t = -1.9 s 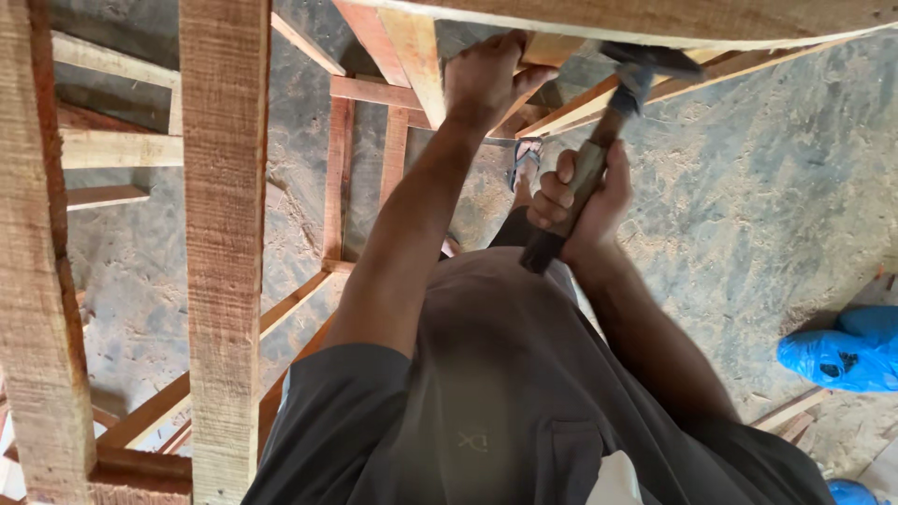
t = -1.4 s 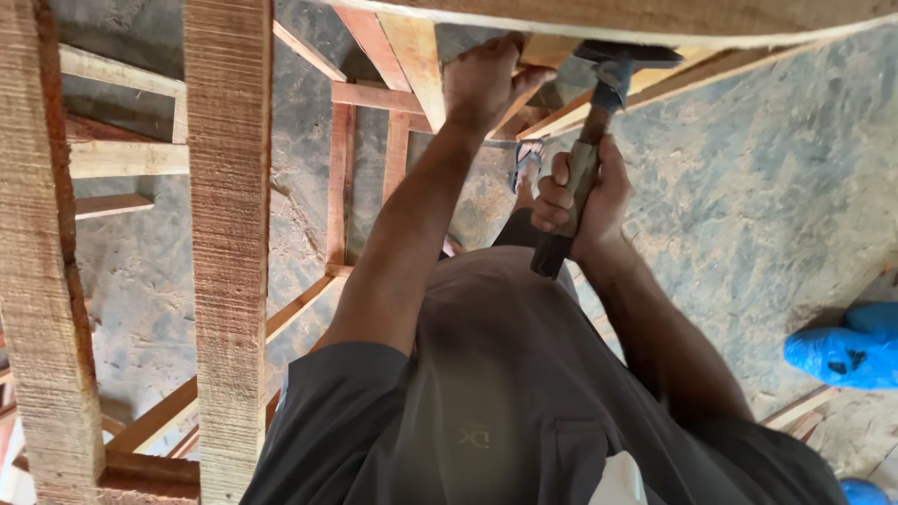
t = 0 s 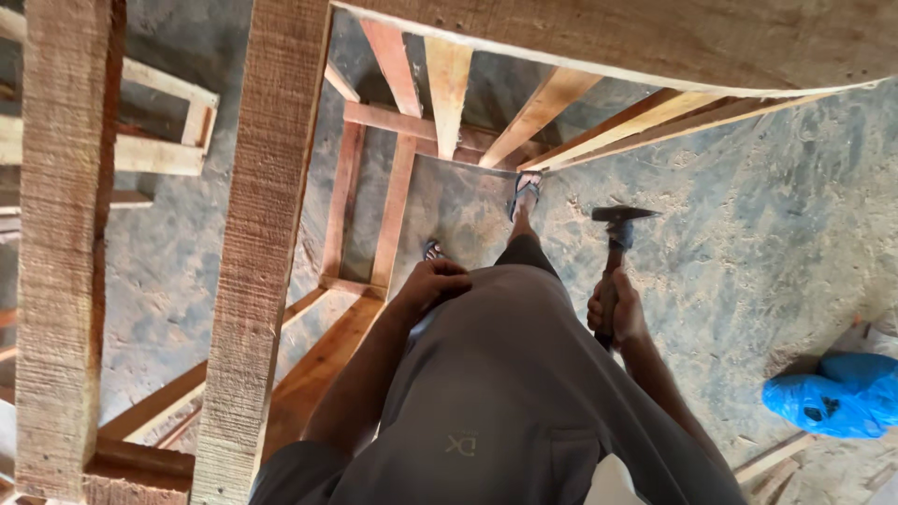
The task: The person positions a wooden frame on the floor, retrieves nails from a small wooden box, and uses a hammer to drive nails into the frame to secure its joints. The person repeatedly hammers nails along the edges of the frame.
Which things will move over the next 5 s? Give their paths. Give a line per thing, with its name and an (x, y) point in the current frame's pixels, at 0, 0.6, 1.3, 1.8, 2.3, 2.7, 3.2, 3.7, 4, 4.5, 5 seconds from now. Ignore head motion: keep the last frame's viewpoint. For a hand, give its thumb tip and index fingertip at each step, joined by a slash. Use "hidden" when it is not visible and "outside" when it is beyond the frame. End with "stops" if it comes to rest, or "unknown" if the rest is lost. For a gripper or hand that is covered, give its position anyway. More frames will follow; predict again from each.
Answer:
hammer with wooden handle: (615, 260) (613, 261) (609, 252) (620, 252) (630, 259) (705, 234) (659, 244) (771, 120) (680, 73) (722, 55) outside
left hand: (476, 274)/(476, 271) (499, 269)/(492, 262) (471, 279)/(460, 272) (447, 303)/(456, 299) (439, 289)/(430, 286) (552, 60)/(551, 64) (575, 20)/(565, 18) (575, 24)/(566, 25) (578, 21)/(571, 25) (575, 8)/(568, 13) outside
right hand: (622, 257)/(592, 284) (618, 255)/(590, 284) (611, 244)/(586, 275) (627, 250)/(599, 279) (635, 268)/(609, 293) (698, 259)/(662, 276) (663, 264)/(627, 282) (774, 167)/(713, 193) (699, 77)/(681, 131) (732, 96)/(706, 141) outside/(876, 82)

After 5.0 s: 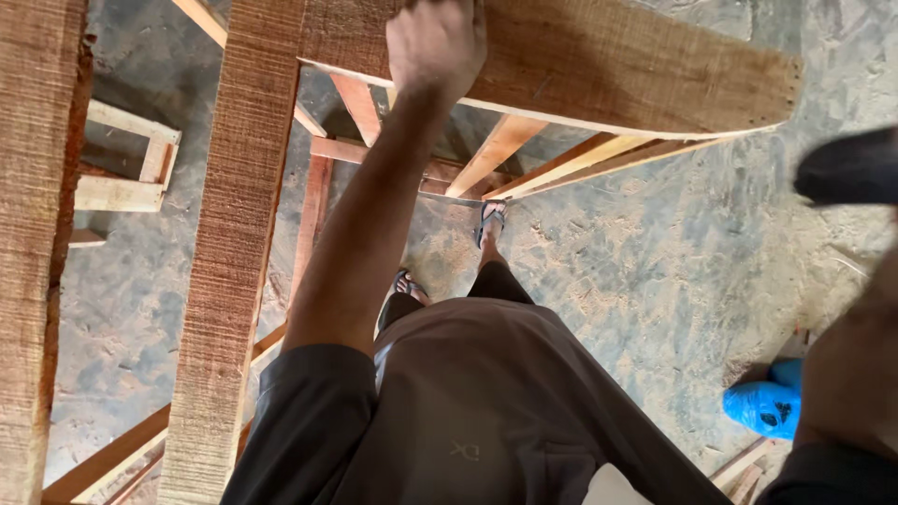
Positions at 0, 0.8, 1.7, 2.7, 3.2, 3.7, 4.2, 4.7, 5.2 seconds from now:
hammer with wooden handle: (856, 168) (809, 213) (592, 151) (613, 153) (604, 172) (615, 214) (649, 165) (716, 89) (642, 146)
small metal nails: hidden hidden hidden hidden hidden (528, 59) (529, 70) (532, 80) (486, 6)
left hand: (473, 5)/(456, 15) (478, 13)/(462, 11) outside outside outside (550, 59)/(540, 59) (552, 66)/(543, 73) (555, 79)/(547, 75) (499, 13)/outside
right hand: (838, 106)/(770, 136) (800, 138)/(725, 164) (602, 159)/(605, 215) (622, 164)/(593, 197) (604, 189)/(595, 212) (624, 226)/(592, 252) (662, 194)/(636, 213) (705, 132)/(688, 182) (694, 164)/(697, 191)

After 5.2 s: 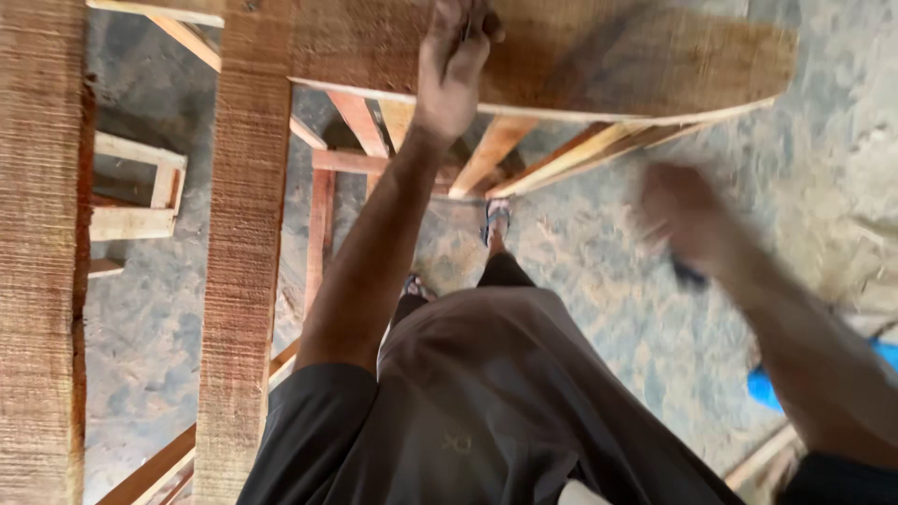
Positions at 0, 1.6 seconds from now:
hammer with wooden handle: (638, 147) (602, 129)
small metal nails: (466, 27) outside
left hand: (480, 31)/(491, 13) outside
right hand: (694, 163)/(699, 189) (612, 136)/(616, 184)

